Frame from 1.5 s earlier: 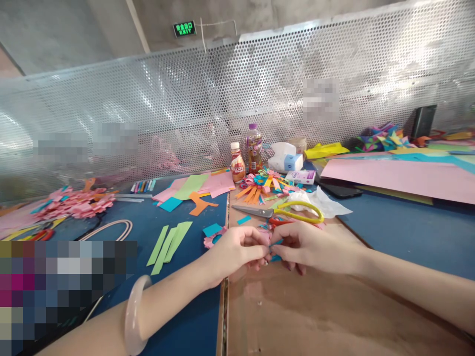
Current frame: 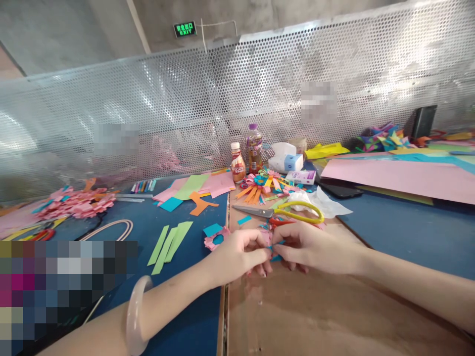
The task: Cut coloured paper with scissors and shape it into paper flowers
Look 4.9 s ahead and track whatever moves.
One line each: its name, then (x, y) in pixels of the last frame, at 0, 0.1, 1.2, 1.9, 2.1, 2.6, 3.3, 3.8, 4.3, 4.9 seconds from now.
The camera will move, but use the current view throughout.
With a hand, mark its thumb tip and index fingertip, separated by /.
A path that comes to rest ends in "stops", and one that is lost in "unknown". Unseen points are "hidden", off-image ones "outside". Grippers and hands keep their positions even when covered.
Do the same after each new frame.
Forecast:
left hand: (274, 254)/(271, 255) (273, 253)/(270, 255) (271, 250)/(271, 254) (270, 250)/(268, 254) (269, 250)/(268, 254) (268, 252)/(271, 251) (270, 251)/(271, 254) (269, 251)/(271, 254) (269, 246)/(274, 249) (266, 245)/(272, 243)
right hand: (276, 252)/(272, 258) (276, 252)/(272, 258) (280, 252)/(272, 254) (280, 250)/(271, 253) (280, 250)/(272, 253) (280, 248)/(271, 251) (280, 249)/(270, 251) (279, 245)/(271, 249) (279, 243)/(274, 249) (278, 240)/(276, 247)

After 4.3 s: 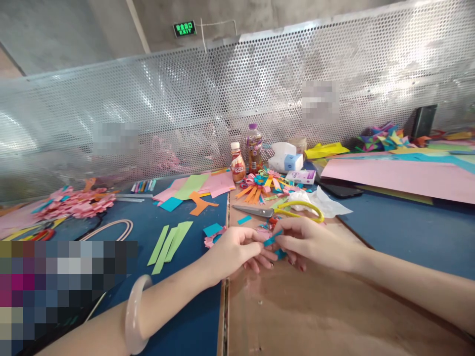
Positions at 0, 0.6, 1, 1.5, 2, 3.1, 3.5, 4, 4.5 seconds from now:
small blue paper piece: (272, 239) (272, 238) (267, 233) (267, 235) (265, 231) (269, 242) (269, 243) (270, 242) (267, 235)
left hand: (269, 246)/(274, 249) (266, 245)/(272, 243) (267, 239)/(268, 237) (264, 238)/(267, 237) (264, 230)/(261, 235) (266, 238)/(267, 239) (268, 240)/(267, 239) (269, 242)/(267, 240) (267, 236)/(264, 244)
right hand: (279, 243)/(274, 249) (278, 240)/(276, 246) (277, 234)/(280, 247) (273, 235)/(279, 250) (268, 242)/(276, 250) (270, 236)/(277, 256) (272, 238)/(279, 256) (274, 243)/(276, 256) (281, 240)/(283, 248)

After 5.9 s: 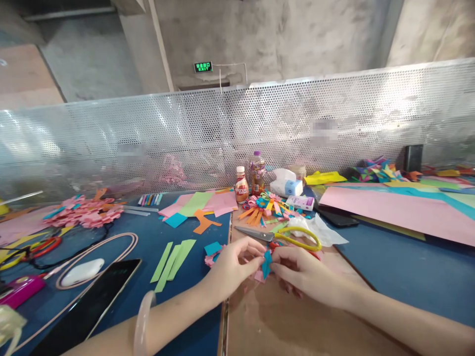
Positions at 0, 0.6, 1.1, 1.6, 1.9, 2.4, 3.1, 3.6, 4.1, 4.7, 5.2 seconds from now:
small blue paper piece: (266, 263) (266, 264) (267, 268) (267, 269) (267, 270) (267, 273) (268, 275) (267, 276) (267, 275) (266, 271) (264, 263)
left hand: (265, 258)/(266, 252) (266, 258)/(267, 260) (267, 260)/(266, 262) (268, 261)/(266, 262) (269, 263)/(268, 263) (269, 264)/(268, 264) (268, 267)/(268, 266) (270, 268)/(268, 266) (270, 266)/(268, 265) (268, 263)/(267, 263) (268, 262)/(266, 264)
right hand: (271, 267)/(271, 278) (272, 268)/(273, 280) (274, 263)/(280, 278) (272, 264)/(279, 280) (272, 261)/(272, 268) (273, 263)/(274, 273) (274, 265)/(275, 275) (275, 269)/(275, 279) (272, 265)/(274, 273) (270, 266)/(275, 274) (274, 253)/(274, 261)

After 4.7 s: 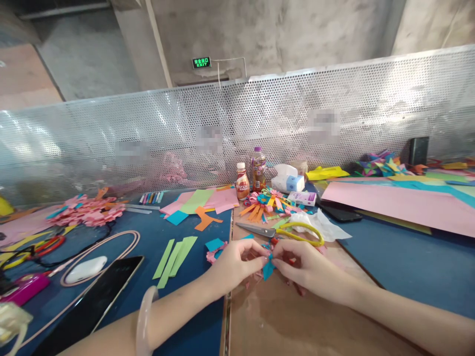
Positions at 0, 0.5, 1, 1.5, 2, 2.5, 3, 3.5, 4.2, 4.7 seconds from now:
small blue paper piece: (268, 267) (266, 259) (262, 246) (261, 242) (277, 266) (261, 243) (242, 230) (242, 235) (247, 238) (247, 238)
scissors with red and yellow handles: (280, 233) (280, 233) (277, 233) (284, 233) (276, 222) (296, 217) (294, 231) (292, 239) stops
left hand: (270, 259)/(268, 259) (270, 258)/(268, 260) (263, 246)/(259, 252) (264, 245)/(261, 251) (281, 264)/(275, 268) (263, 246)/(260, 251) (251, 232)/(252, 231) (254, 238)/(254, 232) (256, 242)/(254, 238) (255, 243)/(253, 238)
right hand: (272, 261)/(277, 269) (276, 249)/(275, 257) (285, 243)/(284, 235) (294, 244)/(295, 238) (282, 245)/(288, 233) (300, 230)/(296, 214) (305, 245)/(294, 225) (299, 249)/(290, 228) stops

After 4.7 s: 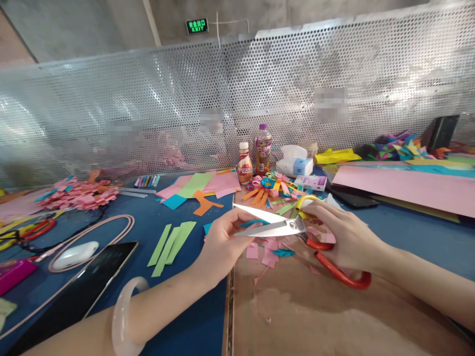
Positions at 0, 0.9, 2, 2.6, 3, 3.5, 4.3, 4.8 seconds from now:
scissors with red and yellow handles: (302, 228) (301, 229) (301, 230) (301, 230) (301, 230) (306, 225) (300, 215) (299, 216)
left hand: (261, 232)/(258, 225) (263, 231)/(259, 229) (264, 231)/(262, 232) (264, 229)/(262, 234) (264, 230)/(262, 233) (262, 227)/(257, 233) (252, 216)/(250, 224) (259, 220)/(256, 229)
right hand: (311, 239)/(299, 216) (310, 239)/(301, 217) (310, 239)/(301, 219) (310, 240)/(304, 224) (312, 238)/(303, 223) (316, 238)/(311, 227) (307, 225)/(312, 222) (304, 224)/(305, 219)

